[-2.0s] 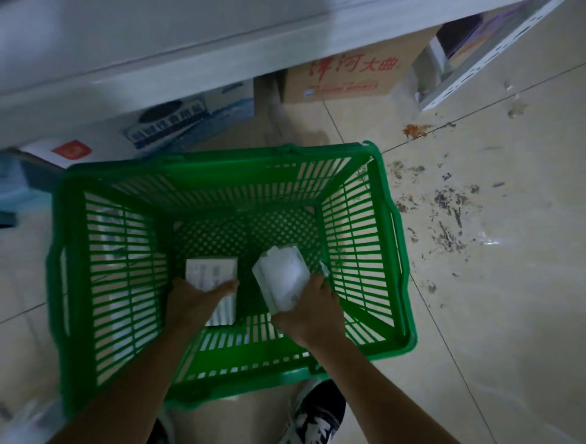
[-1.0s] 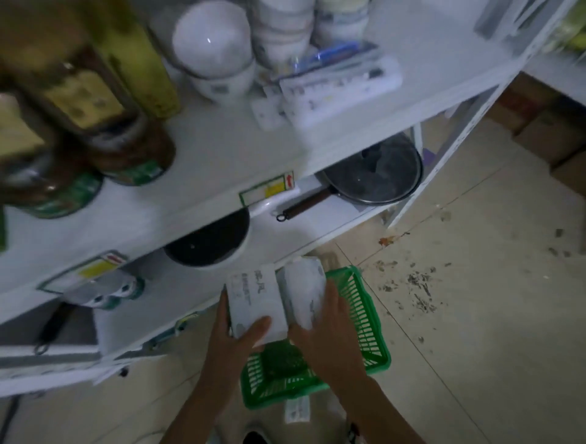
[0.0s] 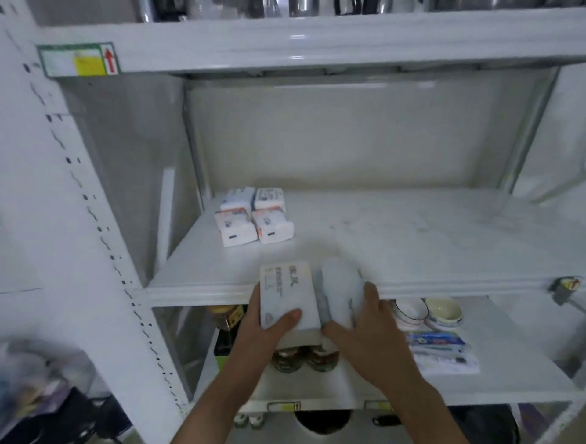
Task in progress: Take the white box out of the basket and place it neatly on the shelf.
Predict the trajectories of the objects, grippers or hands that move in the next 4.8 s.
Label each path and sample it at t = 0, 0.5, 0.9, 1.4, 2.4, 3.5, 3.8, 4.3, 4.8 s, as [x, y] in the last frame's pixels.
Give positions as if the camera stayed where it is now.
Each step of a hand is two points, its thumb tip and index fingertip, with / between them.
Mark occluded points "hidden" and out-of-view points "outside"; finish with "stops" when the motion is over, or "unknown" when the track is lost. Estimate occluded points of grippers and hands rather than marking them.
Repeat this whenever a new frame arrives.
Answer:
white tissue pack with blue print: [289, 300] [232, 257] [236, 253] [236, 243] [237, 230] stops
soft white tissue pack: [342, 293] [291, 245] [276, 245] [270, 236] [275, 231] stops
left hand: [298, 308]/[278, 278] [236, 251]/[220, 243] [240, 241]/[229, 244] [236, 235]/[231, 236] [214, 350]/[211, 332] outside outside outside outside
right hand: [323, 321]/[359, 281] [275, 263]/[306, 239] [253, 252]/[291, 237] [247, 244]/[286, 230] [242, 350]/[248, 334] outside outside outside outside

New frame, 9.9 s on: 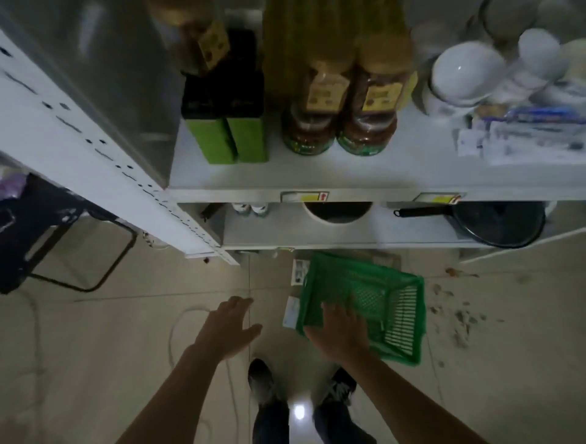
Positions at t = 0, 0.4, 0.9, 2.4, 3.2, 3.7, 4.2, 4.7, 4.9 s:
white tissue pack with barcode: [300, 272] [300, 272] [300, 272] [269, 291] [272, 287] [275, 282] [270, 310] [167, 144] hidden
white tissue pack with blue logo: [291, 312] [291, 312] [291, 312] [304, 291] [295, 293] [300, 287] [318, 313] hidden hidden
left hand: [261, 322]/[252, 294] [277, 333]/[268, 314] [280, 290]/[274, 277] [272, 296]/[262, 287] [277, 289]/[270, 285] [280, 284]/[274, 279] [284, 312]/[270, 307] [246, 176]/[225, 164] unknown
right hand: [305, 321]/[323, 300] [287, 323]/[294, 309] [289, 293]/[291, 290] [296, 296]/[308, 283] [286, 294]/[294, 285] [294, 288]/[298, 283] [306, 320]/[311, 310] [503, 341]/[429, 254] unknown

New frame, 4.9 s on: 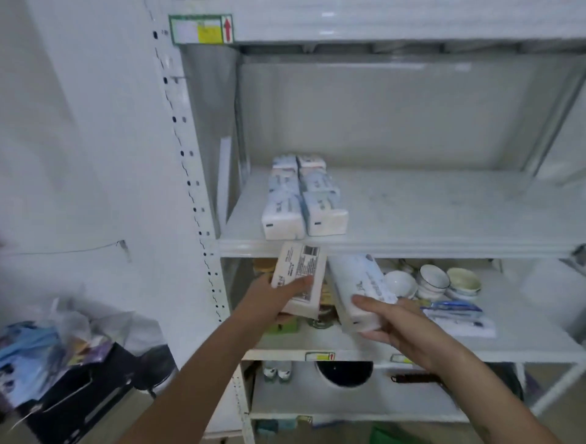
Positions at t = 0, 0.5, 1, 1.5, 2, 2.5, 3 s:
white tissue pack with barcode: [299, 277] [371, 214] [374, 218] [379, 213] [362, 211] stops
white tissue pack with blue logo: [361, 289] [422, 217] [418, 211] [417, 211] [396, 208] [399, 214] [399, 214]
left hand: [310, 282]/[301, 280] [387, 201]/[364, 211] [391, 228]/[370, 221] [390, 226]/[358, 214] [374, 223]/[346, 208] [368, 186]/[343, 178] [358, 190]/[336, 178]
right hand: [354, 305]/[352, 303] [408, 219]/[414, 220] [408, 206]/[415, 214] [416, 236]/[409, 221] [395, 229]/[395, 217] [379, 185]/[387, 176] [380, 184]/[383, 180]

